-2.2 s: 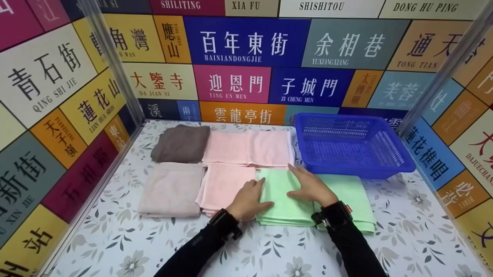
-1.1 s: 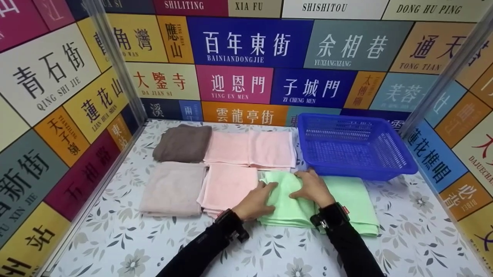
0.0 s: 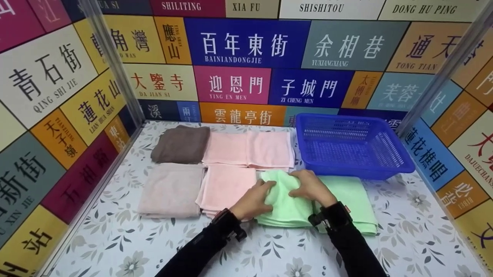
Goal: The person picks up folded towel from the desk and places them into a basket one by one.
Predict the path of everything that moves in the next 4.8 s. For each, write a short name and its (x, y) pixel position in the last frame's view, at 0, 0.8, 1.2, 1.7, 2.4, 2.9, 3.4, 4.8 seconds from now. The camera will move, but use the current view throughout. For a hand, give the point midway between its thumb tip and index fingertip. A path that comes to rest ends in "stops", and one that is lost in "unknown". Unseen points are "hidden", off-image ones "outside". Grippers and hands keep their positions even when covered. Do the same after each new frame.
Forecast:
folded green towel: (284, 199) (286, 186) (302, 159) (327, 137) (328, 139) (325, 146) stops
left hand: (278, 192) (281, 181) (295, 162) (321, 140) (322, 148) (327, 151) (328, 151) (222, 183)
right hand: (294, 181) (296, 167) (312, 139) (338, 120) (342, 131) (337, 140) (334, 153) (355, 160)

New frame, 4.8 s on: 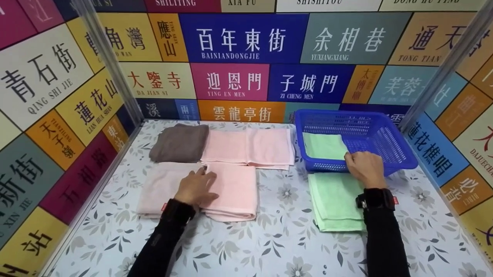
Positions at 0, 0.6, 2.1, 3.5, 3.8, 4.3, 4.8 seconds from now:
folded pink towel: (230, 191) (255, 194) (280, 201) (280, 201) (279, 187) (281, 179) (308, 142)
left hand: (221, 182) (248, 185) (271, 191) (271, 191) (273, 182) (275, 176) (296, 143)
right hand: (356, 157) (358, 157) (340, 141) (291, 185) (291, 173) (294, 170) (320, 140)

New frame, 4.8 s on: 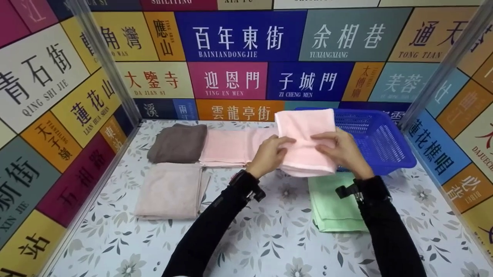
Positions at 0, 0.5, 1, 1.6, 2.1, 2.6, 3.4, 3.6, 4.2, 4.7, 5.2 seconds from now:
folded pink towel: (307, 142) (326, 127) (326, 132) (323, 137) stops
folded green towel: (338, 202) (338, 202) (338, 202) (338, 202) (338, 202) (338, 202) (338, 202) (338, 202) (338, 202) (338, 200) (327, 200)
left hand: (295, 142) (313, 128) (316, 136) (317, 145) (317, 149) (320, 145) (306, 153) (302, 168) (298, 174) (287, 171) (285, 177)
right hand: (320, 139) (342, 125) (342, 130) (337, 141) (339, 143) (339, 146) (337, 143) (337, 151) (361, 160) (362, 185) (348, 184)

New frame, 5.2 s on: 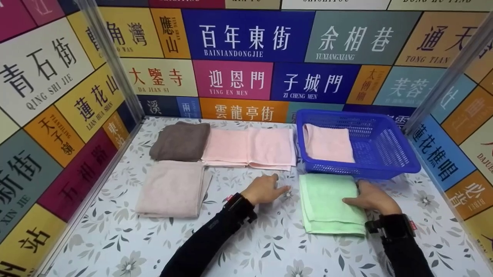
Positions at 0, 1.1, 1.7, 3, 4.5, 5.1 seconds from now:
folded green towel: (332, 204) (291, 200) (292, 186) (328, 137) (328, 142) (327, 142)
left hand: (288, 179) (284, 181) (282, 172) (322, 137) (323, 145) (323, 145)
right hand: (351, 187) (308, 184) (312, 169) (354, 129) (345, 149) (345, 150)

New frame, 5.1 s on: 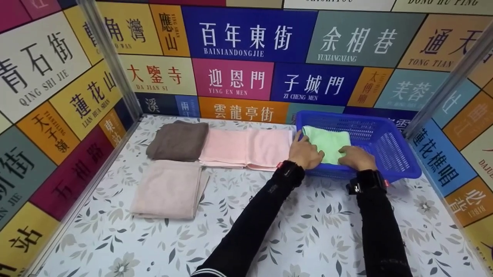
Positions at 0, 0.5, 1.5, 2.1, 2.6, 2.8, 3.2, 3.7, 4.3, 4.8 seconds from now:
folded pink towel: (269, 148) (269, 148) (273, 159) (273, 187) (272, 201) (271, 201) (271, 201) (273, 201) (272, 201) (273, 187)
left hand: (323, 148) (324, 140) (277, 163) (276, 194) (274, 204) (270, 193) (262, 188) (265, 196) (267, 194) (265, 179)
right hand: (345, 153) (349, 149) (351, 158) (350, 158) (351, 158) (345, 149) (312, 171) (290, 190) (289, 188) (291, 174)

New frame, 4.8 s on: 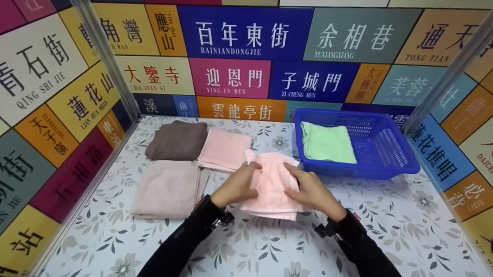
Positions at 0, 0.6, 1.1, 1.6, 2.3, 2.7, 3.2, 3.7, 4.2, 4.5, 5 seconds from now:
folded pink towel: (272, 185) (302, 154) (327, 140) (332, 137) (327, 140) stops
left hand: (264, 177) (292, 151) (316, 137) (320, 137) (319, 140) (320, 141) (299, 139) (232, 151) (233, 156) stops
right hand: (290, 172) (324, 144) (347, 134) (352, 135) (347, 141) (349, 143) (351, 143) (358, 144) (406, 144) (414, 149) (416, 153)

